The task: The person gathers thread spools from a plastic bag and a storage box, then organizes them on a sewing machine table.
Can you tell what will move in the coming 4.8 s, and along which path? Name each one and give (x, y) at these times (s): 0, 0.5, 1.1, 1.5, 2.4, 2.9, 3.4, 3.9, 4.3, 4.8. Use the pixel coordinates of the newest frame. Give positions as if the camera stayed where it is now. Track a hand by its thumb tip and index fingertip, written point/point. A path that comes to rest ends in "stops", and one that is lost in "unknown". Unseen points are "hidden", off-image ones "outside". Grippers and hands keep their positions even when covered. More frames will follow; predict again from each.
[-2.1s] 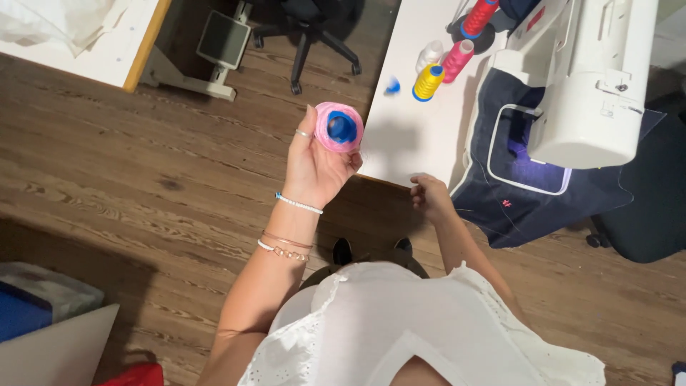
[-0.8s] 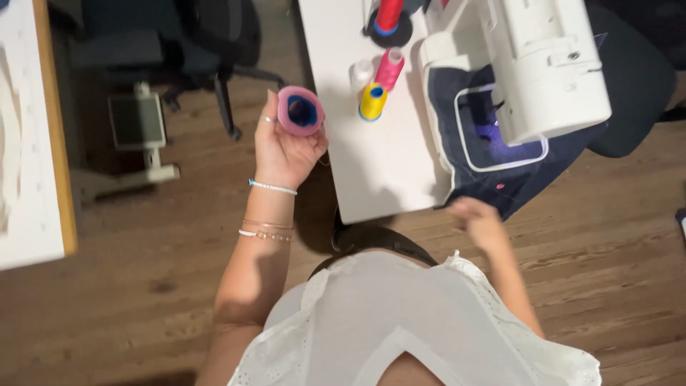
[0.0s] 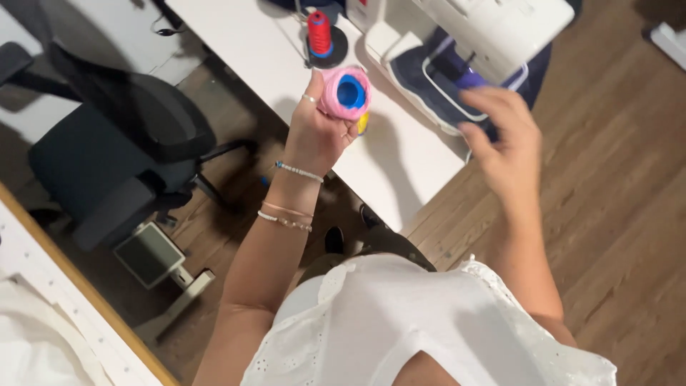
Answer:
large light pink thread spool: (346, 93) (379, 107) (410, 110) (461, 107) (429, 108) (440, 141) (488, 140) (423, 141) (418, 153) (431, 130)
left hand: (319, 64)/(343, 79) (366, 114)/(369, 106) (327, 61)/(330, 45) (261, 56)/(261, 42) (420, 149)/(411, 134) (349, 85)/(354, 104) (274, 95)/(279, 104) (299, 107)/(312, 97) (387, 133)/(384, 140) (324, 194)/(326, 181)
right hand: (462, 123)/(465, 93) (382, 132)/(397, 90) (419, 140)/(442, 94) (465, 141)/(493, 94) (431, 139)/(464, 101) (445, 164)/(471, 115) (504, 163)/(516, 117) (445, 162)/(443, 111) (440, 167)/(428, 118) (446, 147)/(440, 99)

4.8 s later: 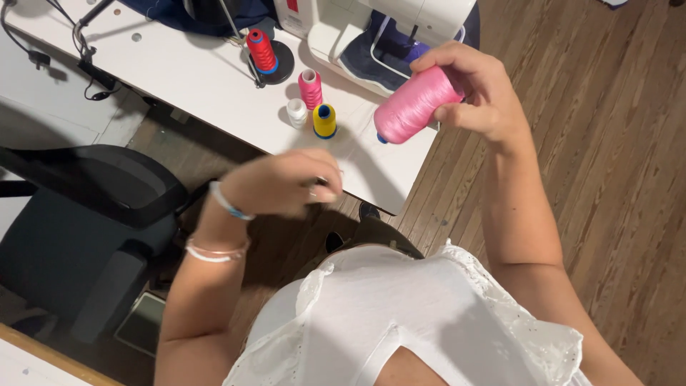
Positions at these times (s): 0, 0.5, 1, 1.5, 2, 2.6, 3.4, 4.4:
large light pink thread spool: (417, 105) (321, 73) (337, 78) (330, 83) (352, 91) (312, 82) (329, 96) (327, 93)
left hand: (332, 198)/(330, 185) (315, 73)/(346, 58) (349, 104)/(340, 51) (342, 113)/(339, 55) (367, 128)/(344, 52) (317, 78)/(306, 50) (323, 85)/(321, 76) (319, 81)/(317, 73)
right hand: (437, 116)/(416, 73) (405, 54)/outside (451, 178)/(445, 190) (427, 206)/(430, 204) (361, 138)/(352, 86) (386, 154)/(380, 157) (451, 152)/(474, 123) (457, 128)/(455, 141)

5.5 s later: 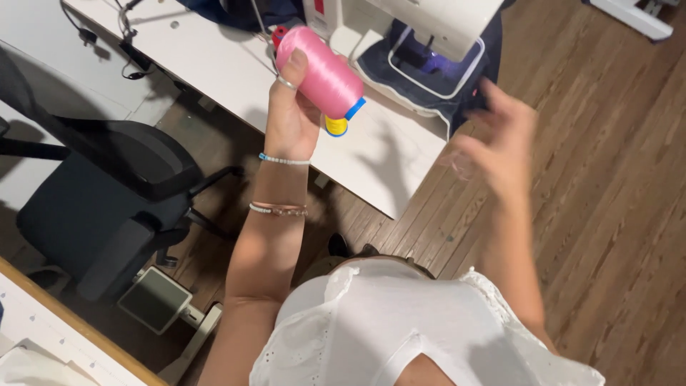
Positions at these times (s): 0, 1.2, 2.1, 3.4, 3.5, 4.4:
large light pink thread spool: (319, 73) (266, 64) (293, 71) (272, 51) (290, 69) (351, 105)
left hand: (296, 58)/(317, 42) (235, 49)/(255, 32) (299, 66)/(290, 43) (278, 53)/(272, 31) (287, 56)/(286, 53) (361, 134)/(361, 73)
right hand: (463, 143)/(491, 95) (576, 189)/(584, 188) (426, 173)/(422, 189) (410, 137)/(412, 150) (426, 128)/(425, 138) (368, 131)/(368, 94)

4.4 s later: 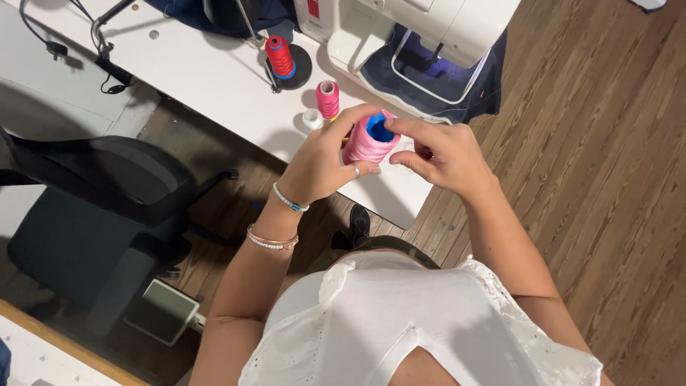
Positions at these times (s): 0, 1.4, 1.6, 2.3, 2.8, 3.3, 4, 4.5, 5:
large light pink thread spool: (371, 139) (360, 165) (362, 153) (358, 151) (358, 148) (375, 154) (370, 148) (381, 148) (386, 157)
left hand: (382, 167)/(382, 107) (361, 144)/(356, 154) (367, 143)/(351, 140) (353, 142)/(350, 147) (369, 153)/(353, 134) (356, 139)/(369, 140) (355, 149)/(366, 151) (395, 174)/(376, 137) (400, 184)/(384, 146)
right hand: (388, 162)/(387, 124) (360, 162)/(362, 168) (366, 154)/(371, 168) (497, 264)/(497, 278) (473, 265)/(469, 268) (632, 194)/(622, 196) (394, 205)/(388, 202) (384, 222)/(377, 193) (420, 188)/(426, 161)

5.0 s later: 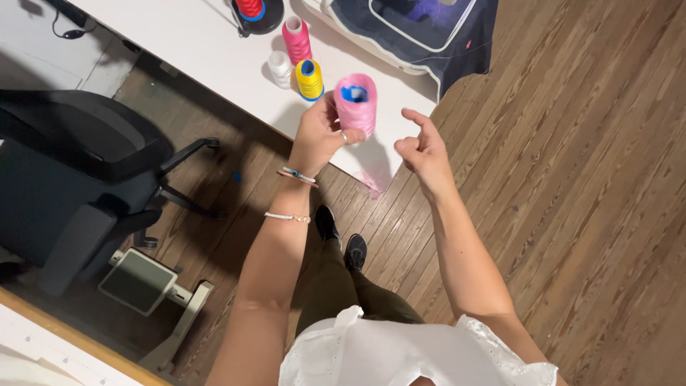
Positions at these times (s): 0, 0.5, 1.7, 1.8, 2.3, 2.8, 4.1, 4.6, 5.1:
large light pink thread spool: (356, 105) (397, 99) (355, 95) (349, 98) (376, 82) (385, 69) stops
left hand: (370, 136)/(355, 92) (367, 152)/(345, 96) (364, 114)/(354, 78) (365, 116)/(351, 81) (389, 101)/(375, 66) (399, 87)/(378, 51) (369, 151)/(376, 126) stops
right hand: (393, 142)/(401, 113) (387, 120)/(398, 87) (363, 109)/(359, 82) (367, 111)/(364, 81) (377, 175)/(377, 165) (383, 133)/(382, 108) (385, 148)/(381, 125) stops

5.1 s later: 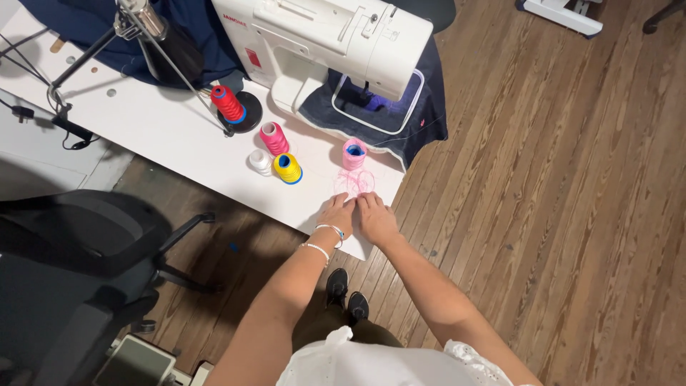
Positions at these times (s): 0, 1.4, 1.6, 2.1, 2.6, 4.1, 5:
left hand: (346, 225)/(354, 201) (507, 22)/(509, 21) outside outside outside outside outside
right hand: (365, 222)/(358, 201) outside outside outside outside outside outside

